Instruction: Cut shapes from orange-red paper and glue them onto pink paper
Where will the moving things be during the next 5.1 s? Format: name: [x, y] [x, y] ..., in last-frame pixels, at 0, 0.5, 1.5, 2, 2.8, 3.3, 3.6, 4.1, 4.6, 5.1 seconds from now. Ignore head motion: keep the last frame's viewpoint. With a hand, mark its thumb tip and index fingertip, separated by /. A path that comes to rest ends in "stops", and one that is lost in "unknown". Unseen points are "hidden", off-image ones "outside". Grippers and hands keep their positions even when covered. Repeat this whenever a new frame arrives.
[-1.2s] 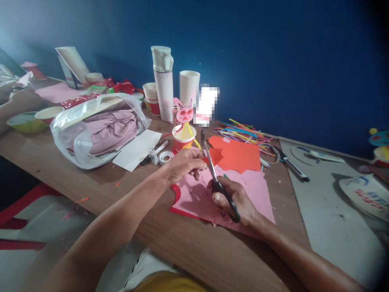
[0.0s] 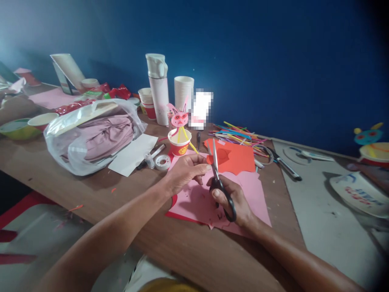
small orange-red paper cutout: [210, 160] [207, 161] [203, 163] [201, 164] [208, 160] [204, 162] [204, 163] [202, 164] [207, 160] [204, 162]
left hand: [212, 167]/[208, 168] [207, 165]/[203, 168] [203, 168]/[201, 169] [201, 169]/[199, 170] [211, 166]/[206, 169] [204, 167]/[202, 168] [204, 168]/[202, 169] [202, 169]/[201, 170] [209, 167]/[206, 169] [204, 166]/[203, 168]
right hand: [211, 190]/[211, 189] [209, 193]/[208, 191] [208, 198]/[208, 195] [207, 198]/[206, 194] [209, 192]/[210, 190] [207, 197]/[207, 192] stops

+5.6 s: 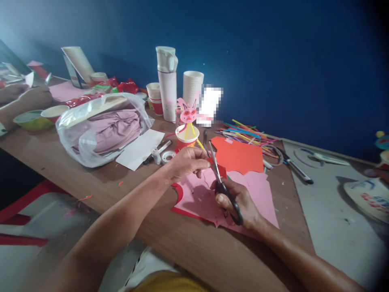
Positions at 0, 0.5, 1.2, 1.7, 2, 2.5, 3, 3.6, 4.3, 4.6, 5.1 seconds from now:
left hand: [210, 165]/[209, 167] [219, 161]/[213, 165] [211, 164]/[208, 165] [209, 164]/[207, 166] [213, 165]/[212, 166] [212, 161]/[210, 163] [209, 164]/[208, 165] [207, 164]/[208, 164] [209, 164]/[210, 165] [207, 164]/[209, 165] [206, 166]/[208, 167]
right hand: [215, 197]/[215, 193] [215, 193]/[217, 188] [214, 197]/[214, 192] [214, 198]/[214, 194] [216, 196]/[215, 192] [216, 195]/[215, 191] [216, 197]/[213, 192] [218, 198]/[217, 193] [220, 196]/[220, 193] [222, 197]/[220, 194] [225, 201]/[223, 196]

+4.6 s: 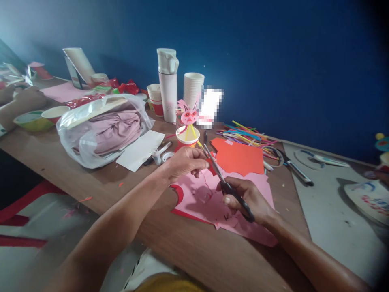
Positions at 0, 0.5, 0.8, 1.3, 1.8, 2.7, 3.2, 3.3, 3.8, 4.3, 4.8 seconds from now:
black-handled scissors: [224, 184] [227, 185] [229, 186] [233, 186] [255, 166] [238, 173] [236, 170] [236, 172] [233, 181] stops
small orange-red paper cutout: [208, 161] [207, 163] [209, 166] [210, 168] [216, 172] [225, 185] [221, 171] [218, 167] [214, 163] [213, 165] [213, 168]
left hand: [208, 166]/[210, 167] [207, 168]/[209, 168] [209, 170]/[209, 170] [209, 173]/[210, 173] [217, 176]/[216, 180] [226, 189]/[223, 192] [221, 173]/[218, 174] [218, 170]/[216, 171] [216, 169]/[213, 170] stops
right hand: [222, 199]/[221, 196] [226, 203]/[224, 198] [228, 204]/[225, 196] [232, 204]/[229, 195] [265, 180]/[243, 175] [231, 189]/[228, 173] [228, 181]/[225, 175] [231, 182]/[228, 183] [235, 195]/[227, 191] [233, 199]/[231, 193] [232, 199]/[229, 193]

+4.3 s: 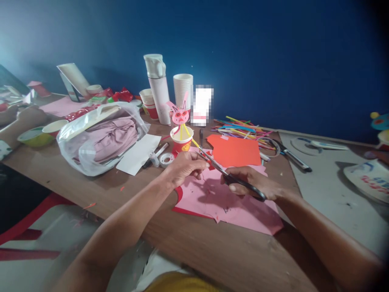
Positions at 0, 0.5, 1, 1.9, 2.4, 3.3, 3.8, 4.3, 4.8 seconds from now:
black-handled scissors: [227, 176] [228, 177] [243, 161] [258, 148] [249, 159] [238, 166] [237, 154] [240, 157] [230, 162]
small orange-red paper cutout: [207, 161] [207, 164] [210, 169] [205, 183] [203, 191] stops
orange-red paper scrap: [214, 141] [214, 141] [214, 141] [214, 141] [214, 141] [205, 162] [209, 162] [214, 161] [203, 155]
left hand: [207, 166]/[206, 168] [207, 166]/[207, 167] [209, 170]/[208, 172] [202, 189]/[198, 192] [213, 158]/[213, 150] [210, 161]/[207, 166] [216, 164]/[213, 167] [223, 170]/[220, 170] [211, 160]/[211, 161]
right hand: [228, 192]/[227, 187] [228, 192]/[226, 187] [240, 174]/[238, 172] [263, 156]/[249, 156] [256, 168]/[246, 174] [253, 175]/[236, 182] [227, 171]/[224, 158] [229, 171]/[227, 160] [220, 171]/[221, 167]

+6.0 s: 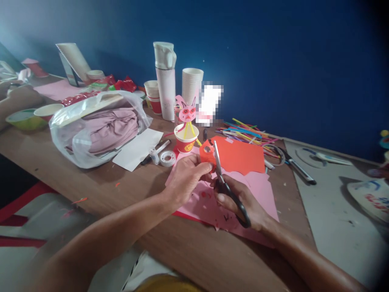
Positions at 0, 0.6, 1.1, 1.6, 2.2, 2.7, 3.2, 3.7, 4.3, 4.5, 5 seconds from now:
right hand: [216, 195]/[213, 188] [217, 195]/[215, 192] [216, 195]/[216, 194] [216, 196]/[218, 194] [216, 197]/[217, 192] [217, 197]/[220, 194] [218, 197]/[220, 193] [218, 199]/[221, 194] [219, 194]/[221, 189] [218, 196]/[219, 191] [217, 197]/[220, 193]

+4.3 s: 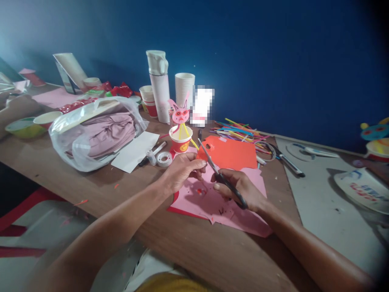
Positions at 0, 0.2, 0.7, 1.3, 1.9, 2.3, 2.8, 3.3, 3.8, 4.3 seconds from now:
orange-red paper scrap: [203, 156] [202, 158] [201, 159] [200, 160] [200, 164] [199, 165] [202, 156] [202, 158] [201, 161] [200, 163]
left hand: [207, 162]/[204, 167] [204, 164]/[203, 167] [205, 166]/[203, 168] [202, 168]/[202, 169] [201, 172]/[199, 174] [200, 174]/[197, 175] [209, 161]/[204, 166] [204, 164]/[200, 168] [203, 166]/[199, 169] [202, 169]/[199, 171]
right hand: [211, 188]/[214, 185] [211, 191]/[213, 186] [209, 191]/[213, 188] [213, 191]/[214, 189] [214, 196]/[217, 192] [215, 196]/[217, 193] [210, 187]/[214, 187] [209, 188]/[211, 188] [210, 191]/[211, 189] [210, 193]/[211, 191]

